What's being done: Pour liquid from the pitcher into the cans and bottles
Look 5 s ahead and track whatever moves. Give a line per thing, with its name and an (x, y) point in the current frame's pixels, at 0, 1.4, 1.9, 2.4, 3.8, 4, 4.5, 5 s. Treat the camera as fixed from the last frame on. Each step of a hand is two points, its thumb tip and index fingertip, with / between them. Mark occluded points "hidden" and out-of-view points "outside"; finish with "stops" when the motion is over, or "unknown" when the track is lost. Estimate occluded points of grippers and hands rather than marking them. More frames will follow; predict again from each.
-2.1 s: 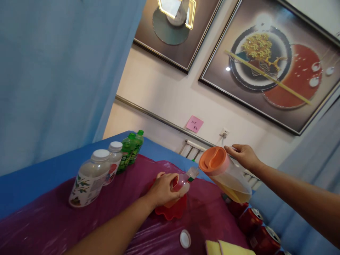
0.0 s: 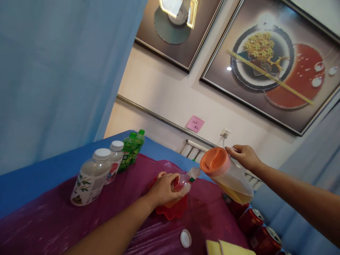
clear pitcher with orange lid: (226, 176) (223, 178) (220, 189) (228, 186) stops
white water bottle cap: (186, 238) (186, 238) (186, 238) (186, 238) (196, 164) (194, 164) (195, 167) (195, 168)
left hand: (184, 194)/(180, 184) (183, 193)/(180, 182) (181, 186)/(179, 169) (183, 184)/(179, 169) (181, 191)/(180, 173) (180, 194)/(180, 174) (178, 194)/(179, 173) (178, 195)/(180, 174)
right hand: (225, 148)/(239, 155) (228, 151)/(238, 163) (235, 176)/(238, 189) (249, 194)/(245, 196) (199, 163)/(200, 165) (198, 165)/(198, 164) (197, 168)/(195, 164) (196, 169)/(195, 164)

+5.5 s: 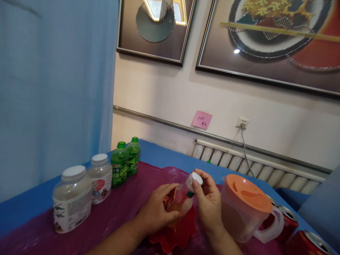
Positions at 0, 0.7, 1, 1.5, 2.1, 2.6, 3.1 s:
right hand: (193, 181)/(196, 173) (192, 183)/(199, 177) (202, 181)/(199, 171) (192, 183)/(198, 173) (202, 183)/(201, 169) (200, 183)/(202, 170) (191, 181)/(197, 170)

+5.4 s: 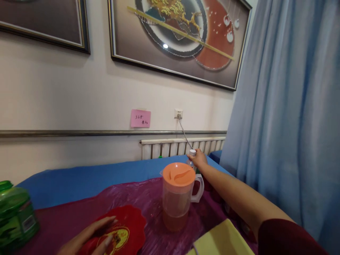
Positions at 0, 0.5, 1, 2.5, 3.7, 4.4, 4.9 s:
white cap of leaf-print bottle: hidden hidden hidden hidden (146, 228) (144, 229) (141, 234)
right hand: (187, 156)/(192, 152) (205, 185)/(205, 174) unknown

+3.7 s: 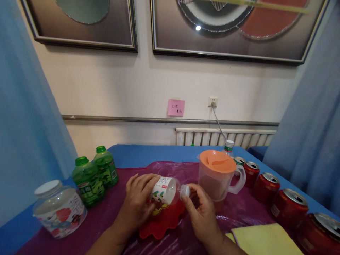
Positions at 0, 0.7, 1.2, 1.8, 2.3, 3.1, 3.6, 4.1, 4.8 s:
clear pitcher with orange lid: (216, 176) (216, 176) (216, 176) (216, 176) (216, 176) (216, 176) (216, 176) (211, 171) (202, 162)
bottle with white leaf-print label: (162, 190) (161, 189) (161, 190) (161, 189) (155, 181) (157, 183) (160, 184) (161, 185) (162, 189)
white cap of leaf-print bottle: (185, 192) (183, 193) (182, 195) (188, 193) (182, 201) (195, 243) stops
left hand: (152, 196)/(160, 178) (150, 196)/(159, 178) (150, 196)/(159, 177) (150, 197)/(157, 176) (157, 193)/(152, 177) (158, 195)/(156, 177) (158, 196)/(153, 177) (159, 199)/(155, 178) (159, 208)/(159, 184)
right hand: (183, 196)/(183, 191) (180, 204)/(186, 181) (183, 204)/(180, 187) (186, 202)/(187, 186) (181, 207)/(184, 199) (207, 240)/(209, 229) (238, 171)/(235, 181) unknown

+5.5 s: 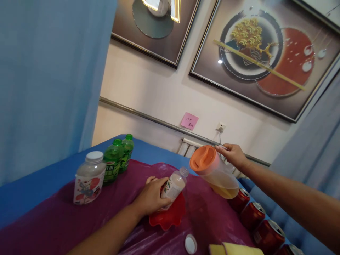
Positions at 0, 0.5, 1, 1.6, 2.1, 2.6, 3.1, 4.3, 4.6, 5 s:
right hand: (214, 147)/(226, 155) (213, 146)/(228, 153) (213, 146)/(227, 153) (212, 147)/(227, 152) (212, 145)/(227, 151) (213, 143)/(229, 149) stops

